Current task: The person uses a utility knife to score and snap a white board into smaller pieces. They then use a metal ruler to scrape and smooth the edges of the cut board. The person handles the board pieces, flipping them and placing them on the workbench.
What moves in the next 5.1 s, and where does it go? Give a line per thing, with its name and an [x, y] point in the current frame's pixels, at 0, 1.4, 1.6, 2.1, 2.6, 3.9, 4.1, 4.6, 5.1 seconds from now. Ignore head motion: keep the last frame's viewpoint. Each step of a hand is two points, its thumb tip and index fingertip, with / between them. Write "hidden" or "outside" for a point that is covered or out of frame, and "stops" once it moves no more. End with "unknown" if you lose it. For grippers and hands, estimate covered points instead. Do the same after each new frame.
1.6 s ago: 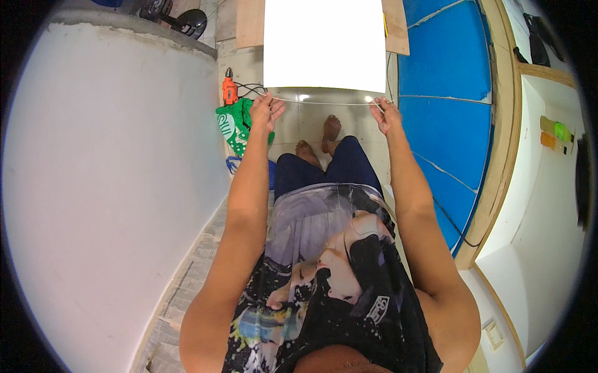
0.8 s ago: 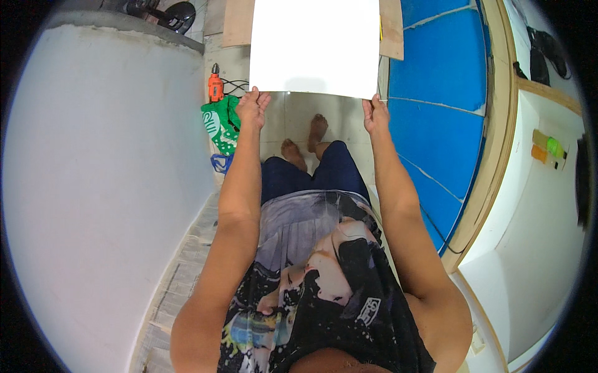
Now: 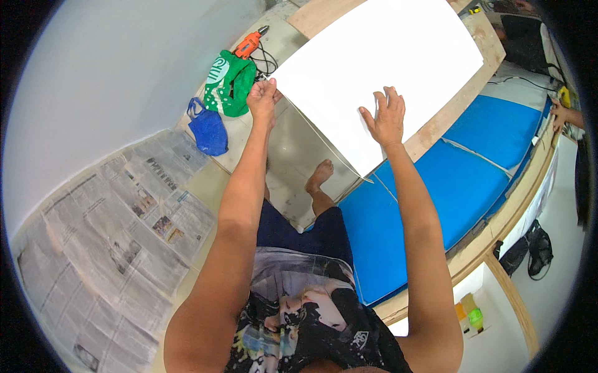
white laminated board: [385, 75] [384, 85] [382, 80] [375, 69] [380, 77] [391, 76] [397, 69] [404, 41] [387, 44]
thin white edge banding strip: [316, 130] [317, 133] [315, 129] [316, 131] [315, 133] [309, 130] [273, 78] stops
small wooden block: hidden hidden hidden hidden hidden hidden outside outside [254, 111]
left hand: [273, 78]/[271, 84] [359, 170]/[354, 175] [362, 177]/[357, 178] [287, 104]/[285, 93] [278, 110]/[280, 96] [343, 170]/[347, 164] [305, 150]/[303, 147] outside [262, 120]/[268, 110]

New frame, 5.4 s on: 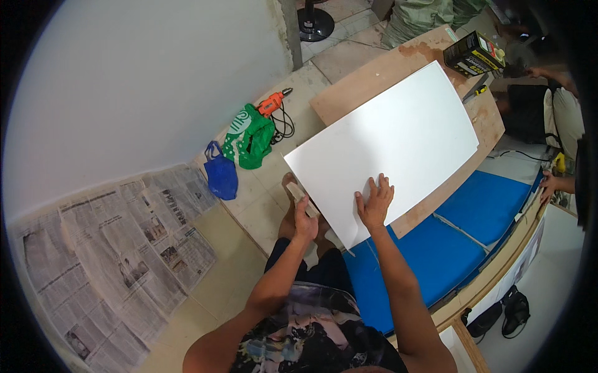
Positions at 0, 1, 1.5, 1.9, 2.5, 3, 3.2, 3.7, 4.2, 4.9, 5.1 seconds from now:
white laminated board: [388, 147] [362, 134] [359, 134] [360, 137] [354, 136] [350, 132] [351, 134] [354, 136] [352, 132] [351, 143] [353, 147]
small wooden block: [302, 199] [292, 208] [251, 109] [266, 144] [300, 215] [250, 104] [254, 114] [310, 220] [281, 159] [308, 230] [290, 217]
left hand: [301, 197]/[307, 188] [301, 213]/[286, 199] [264, 112]/[242, 106] [281, 147]/[257, 137] [306, 218]/[292, 208] [268, 106]/[249, 100] [272, 116]/[252, 108] [320, 229]/[305, 210] [294, 162]/[274, 153] [311, 227]/[292, 213] [306, 224]/[284, 211]
right hand: [358, 191]/[371, 178] [346, 146]/[363, 126] [343, 154]/[360, 130] [343, 150]/[361, 128] [345, 149]/[363, 127] [347, 155]/[361, 128] [347, 156]/[362, 129] [350, 148]/[365, 126] [347, 155]/[362, 130] [337, 151]/[359, 127] [336, 150]/[358, 126]

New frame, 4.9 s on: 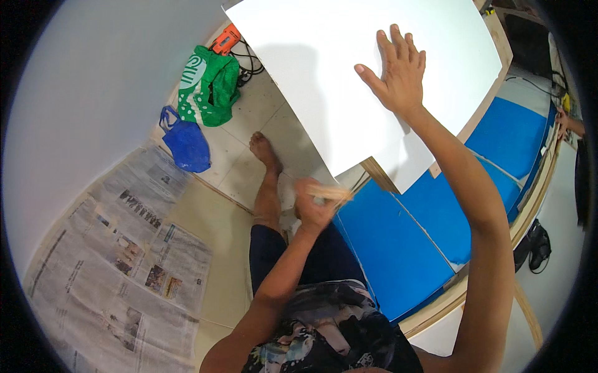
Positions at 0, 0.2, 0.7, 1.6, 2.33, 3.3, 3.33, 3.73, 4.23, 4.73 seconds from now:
white laminated board: [374, 56] [379, 61] [377, 54] [403, 44] [429, 32] [423, 67] [422, 68] [415, 72] [414, 80] [408, 85]
small wooden block: [329, 193] [300, 181] [201, 23] [242, 107] outside stops
left hand: [331, 187]/[300, 174] [326, 187]/[289, 174] [221, 29]/[188, 34] [248, 110]/[205, 91] outside [238, 84]/[230, 80] [225, 84]/[219, 81] [250, 110]/[270, 109] [250, 108]/[271, 111] [240, 110]/[262, 107]
right hand: [355, 68]/[380, 32] [354, 67]/[380, 32] [352, 75]/[377, 36] [349, 67]/[372, 34] [365, 64]/[384, 47] [385, 183]/[403, 182] [386, 176]/[408, 170] [376, 94]/[405, 85] [374, 98]/[403, 89] [258, 125]/[271, 89]

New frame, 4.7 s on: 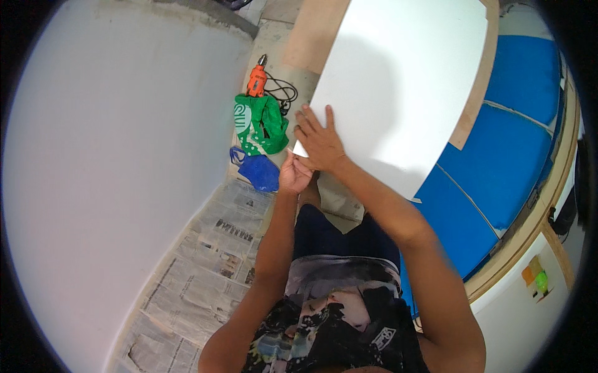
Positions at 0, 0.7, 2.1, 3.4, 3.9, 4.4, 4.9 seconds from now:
white laminated board: [397, 84] [395, 85] [423, 54] [399, 74] [394, 89] [394, 95] [397, 96]
yellow utility knife: hidden hidden [448, 116] [286, 186] [283, 191] stops
left hand: [285, 148]/[299, 140] [294, 145]/[307, 140] [388, 159]/[387, 153] [298, 168]/[289, 162] [296, 171]/[287, 164] [295, 175]/[287, 168] [297, 169]/[289, 164]
right hand: [298, 158]/[297, 131] [303, 159]/[307, 137] [451, 118]/[452, 117] [363, 111]/[396, 85] [322, 160]/[328, 119] [312, 162]/[315, 123] [313, 163]/[315, 126]

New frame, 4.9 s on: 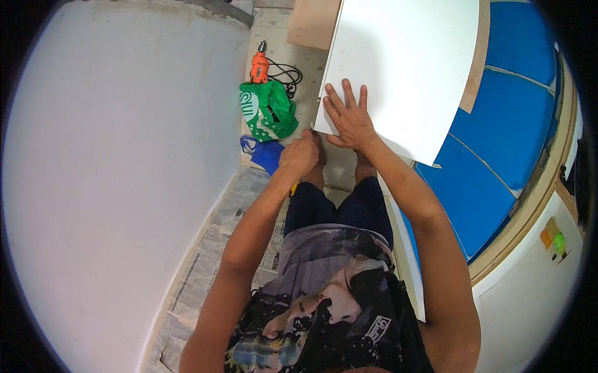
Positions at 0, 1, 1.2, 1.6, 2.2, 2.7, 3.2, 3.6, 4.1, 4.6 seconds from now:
white laminated board: [402, 63] [403, 58] [399, 55] [407, 55] [407, 55] [412, 60] [413, 56] [416, 59] [412, 54] [417, 27]
yellow utility knife: [299, 166] [306, 152] [314, 147] [318, 159] [407, 125] [407, 107] stops
left hand: [313, 145]/[304, 141] [312, 137]/[308, 136] [313, 121]/[315, 123] [312, 131]/[307, 138] [419, 131]/[410, 113] [413, 158]/[429, 145] [411, 159]/[422, 148] stops
right hand: [328, 137]/[326, 100] [331, 137]/[330, 99] [328, 135]/[329, 97] [409, 174]/[411, 171] [411, 163]/[417, 156] [421, 157]/[413, 152] [412, 160]/[414, 155] [413, 156]/[413, 153] [406, 156]/[411, 154] [404, 154]/[410, 154]

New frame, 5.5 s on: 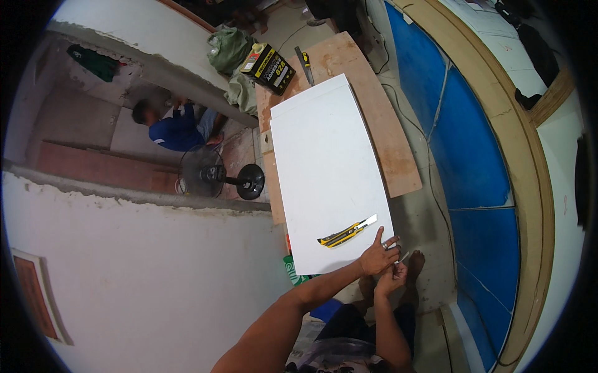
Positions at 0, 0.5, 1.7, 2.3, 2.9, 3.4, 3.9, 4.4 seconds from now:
white laminated board: [329, 173] [328, 171] [340, 200] [340, 200] [340, 200] [339, 205] stops
yellow utility knife: [346, 232] [346, 232] [354, 231] [361, 249] [400, 274] stops
left hand: [390, 264]/[394, 256] [390, 267]/[396, 255] [375, 249]/[365, 233] [365, 255]/[359, 245] [403, 277]/[395, 277] [401, 280]/[393, 279] stops
right hand: [390, 262]/[394, 263] [394, 266]/[396, 265] [400, 260]/[402, 261] [412, 235]/[412, 225] [415, 263]/[415, 263] [384, 229]/[382, 203] [384, 232]/[370, 199] [385, 232]/[371, 199]

